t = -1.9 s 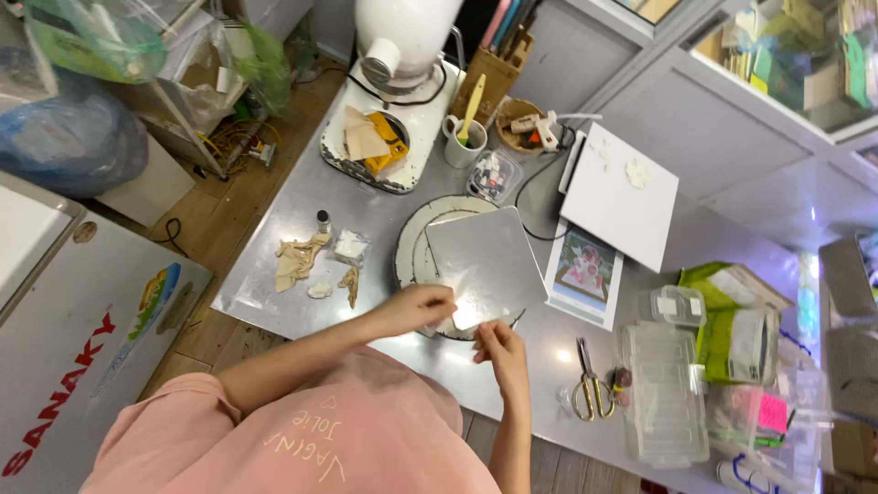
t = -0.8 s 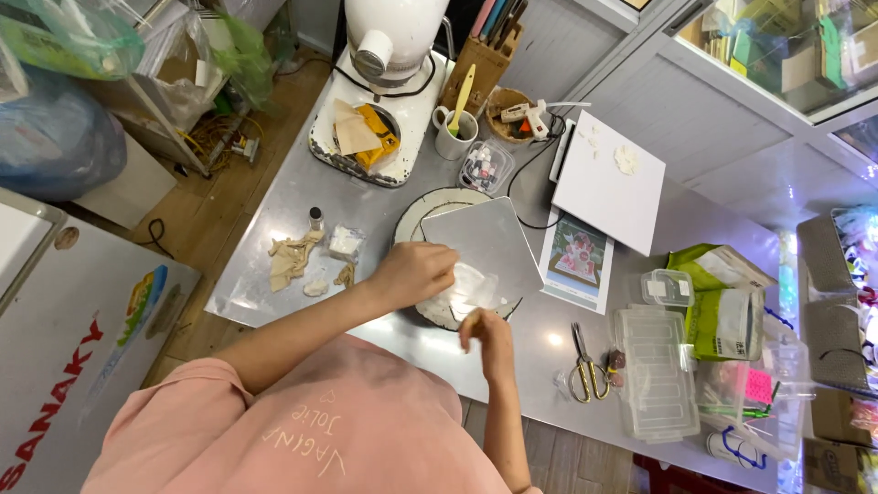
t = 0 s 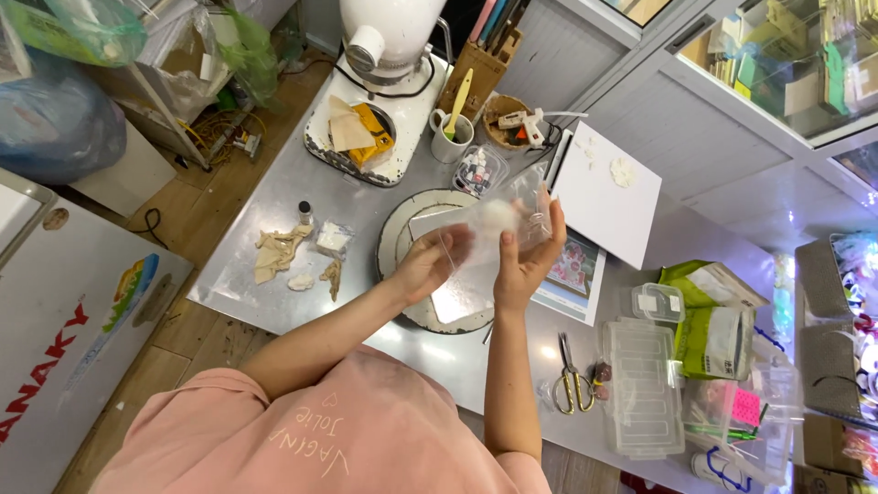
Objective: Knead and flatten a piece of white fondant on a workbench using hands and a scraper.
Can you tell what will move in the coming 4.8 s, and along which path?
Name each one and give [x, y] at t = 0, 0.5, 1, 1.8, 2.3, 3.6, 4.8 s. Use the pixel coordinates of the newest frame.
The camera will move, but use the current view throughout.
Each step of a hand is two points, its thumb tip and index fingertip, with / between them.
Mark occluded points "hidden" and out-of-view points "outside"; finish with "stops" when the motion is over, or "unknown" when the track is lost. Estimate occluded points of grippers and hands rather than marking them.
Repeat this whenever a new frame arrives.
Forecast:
white fondant lump: [497, 217] [455, 260] [501, 299] [494, 301] [487, 306] [500, 323] [468, 270]
clear plastic wrap: [505, 220] [586, 284] [531, 292] stops
left hand: [446, 237]/[462, 228] [447, 242]/[467, 248] [457, 250]/[507, 272] [488, 311]/[513, 285] [483, 297]/[507, 292] [500, 344]/[525, 296] [345, 138]/[311, 124]
right hand: [508, 231]/[554, 205] [613, 294]/[634, 294] [483, 294]/[511, 268] [548, 296]/[503, 247] [494, 305]/[469, 309] [530, 357]/[479, 318] [491, 274]/[496, 277]

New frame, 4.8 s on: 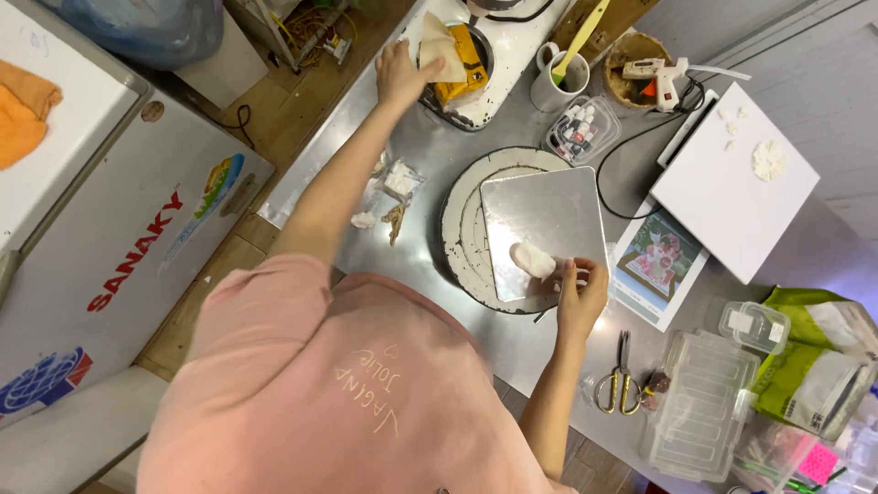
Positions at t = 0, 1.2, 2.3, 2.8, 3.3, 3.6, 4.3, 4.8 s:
beige paper tissue: [439, 52] [497, 283] [561, 345] [511, 320] [519, 252] [488, 198] [567, 314] [510, 268]
yellow tissue pack: [462, 69] [468, 149] stops
left hand: [439, 61]/[404, 38] [495, 278]/[509, 273] [522, 372]/[549, 366] [491, 327]/[499, 327] [455, 245]/[504, 224] [482, 226]/[482, 211] [512, 324]/[513, 325] [510, 254]/[480, 249]
right hand: [569, 260]/[574, 263] [496, 266]/[513, 266] [531, 315]/[596, 258] [508, 361]/[536, 302] [620, 351]/[573, 284] [628, 360]/[586, 282] [537, 328]/[514, 242] [510, 281]/[516, 281]

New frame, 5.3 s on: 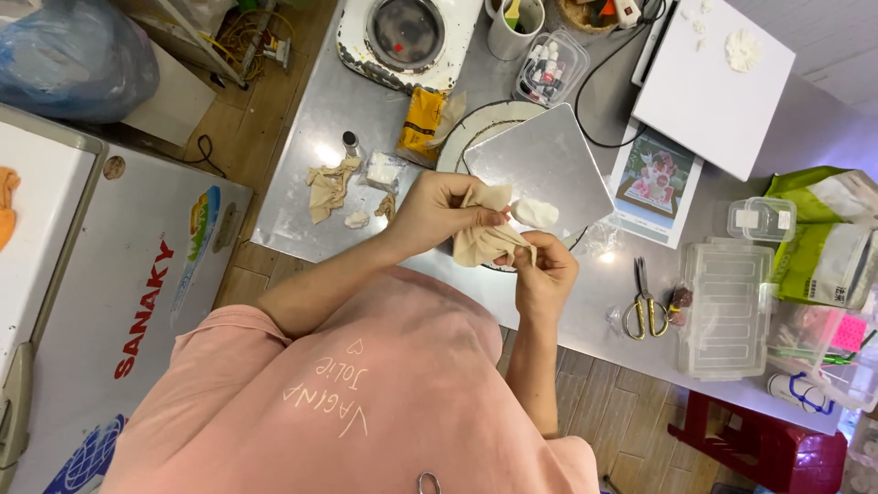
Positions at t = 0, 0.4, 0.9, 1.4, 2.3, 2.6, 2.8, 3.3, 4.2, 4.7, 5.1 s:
white fondant lump: [536, 213] [536, 213] [536, 213] [536, 213] [536, 213] [529, 237] [548, 208] [512, 210] [536, 244] [476, 199] [537, 246]
left hand: [500, 215]/[502, 212] [504, 205]/[469, 221] [505, 229]/[509, 221] [479, 244]/[484, 235] [478, 246]/[487, 220] [504, 246]/[527, 227] [517, 235]/[537, 197] [475, 159]/[493, 217] [548, 230]/[537, 225] [478, 160]/[484, 154] [538, 215]/[520, 185]
right hand: [518, 245]/[517, 239] [508, 246]/[501, 247] [518, 248]/[516, 233] [490, 251]/[499, 254] [608, 232]/[578, 183] [655, 296]/[635, 220] [669, 312]/[652, 232] [558, 276]/[577, 232] [515, 255]/[567, 235] [641, 284]/[645, 261] [531, 247]/[567, 215]

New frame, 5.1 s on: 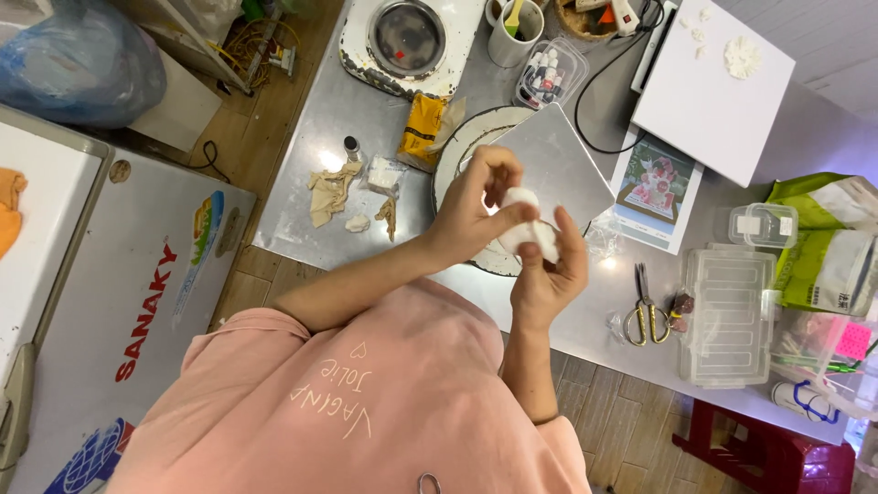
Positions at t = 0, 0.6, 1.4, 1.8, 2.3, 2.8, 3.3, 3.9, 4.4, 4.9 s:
white fondant lump: [527, 226] [574, 257] [548, 205] [579, 281] [669, 291] [725, 320] [786, 352] outside [841, 415] [816, 362]
left hand: [533, 212]/[516, 183] [538, 252]/[555, 229] [525, 212]/[538, 181] [512, 263]/[528, 252] [560, 289]/[579, 261] [581, 296]/[602, 272] [625, 264]/[610, 267] [676, 360]/[725, 335] [633, 333]/[654, 329] [629, 257]/[619, 241]
right hand: [528, 246]/[563, 215] [558, 275]/[574, 223] [522, 237]/[547, 205] [482, 293]/[523, 229] [632, 290]/[595, 237] [549, 291]/[569, 271] [575, 306]/[607, 304] [672, 366]/[618, 330] [589, 341]/[586, 341] [622, 306]/[625, 299]

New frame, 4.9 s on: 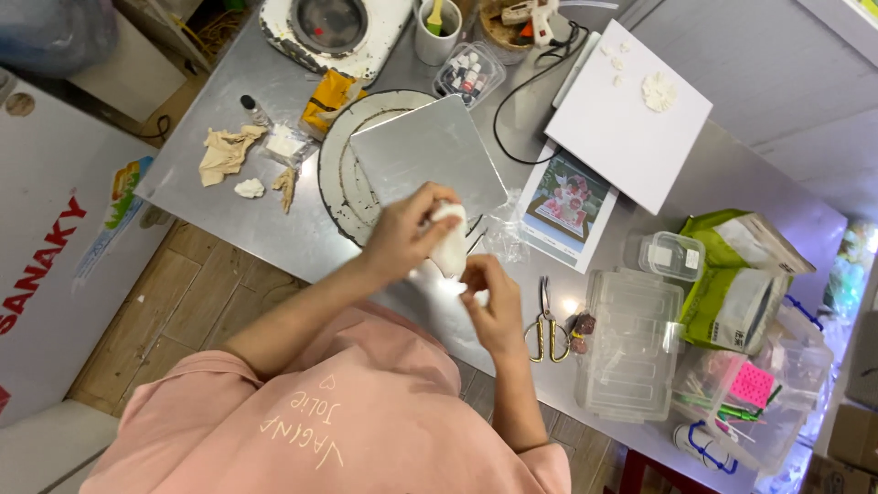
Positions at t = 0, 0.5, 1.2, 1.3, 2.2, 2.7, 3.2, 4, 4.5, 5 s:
white fondant lump: [449, 240] [473, 248] [472, 279] [471, 269] [444, 241] [471, 246] [450, 243] [456, 226] [482, 245] [471, 251]
left hand: [457, 218]/[453, 203] [463, 270]/[488, 250] [471, 283]/[450, 277] [469, 271]/[462, 256] [442, 230]/[462, 228] [459, 242]/[483, 220] [450, 246]/[466, 219] [462, 229]/[476, 218] [475, 271]/[497, 234] [453, 240]/[467, 236]
right hand: [469, 285]/[472, 276] [482, 262]/[468, 258] [474, 295]/[481, 287] [469, 288]/[471, 277] [417, 278]/[458, 220] [453, 252]/[461, 220] [441, 273]/[473, 211] [446, 244]/[478, 202] [489, 250]/[482, 233] [496, 260]/[462, 246]

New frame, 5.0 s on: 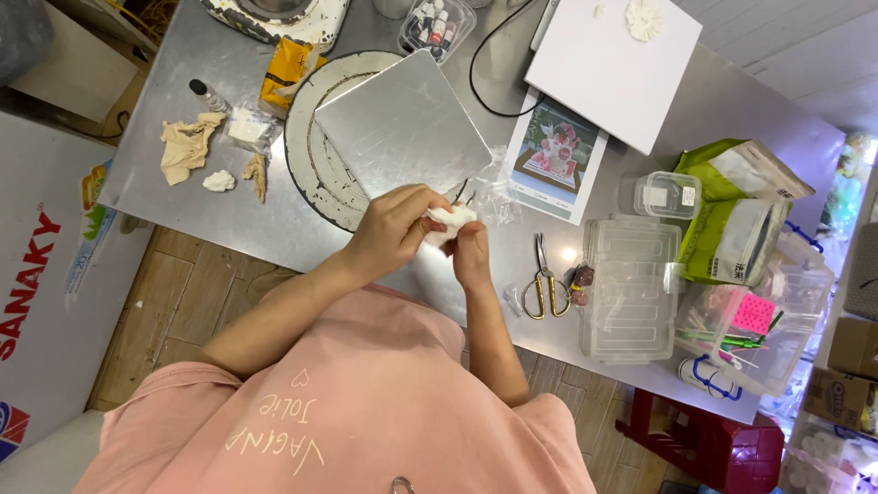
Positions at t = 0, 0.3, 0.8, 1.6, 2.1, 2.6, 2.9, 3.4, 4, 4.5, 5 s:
white fondant lump: [449, 221] [442, 255] [427, 219] [423, 251] [432, 228] [415, 232] [421, 260] [421, 227] [405, 232] [436, 264] [428, 224]
left hand: [426, 213]/[440, 208] [455, 255]/[476, 193] [436, 213]/[427, 210] [423, 252]/[422, 239] [448, 243]/[449, 211] [430, 221]/[409, 207] [410, 264]/[441, 227] [423, 245]/[437, 204] [401, 194]/[410, 212] [449, 284]/[456, 207] [434, 245]/[443, 205]
right hand: [476, 226]/[440, 216] [475, 244]/[430, 216] [407, 243]/[404, 223] [430, 275]/[441, 254] [468, 225]/[439, 225] [418, 254]/[415, 258] [429, 281]/[441, 258] [431, 264]/[463, 232] [409, 265]/[433, 261] [429, 236]/[420, 236] [417, 244]/[416, 237]

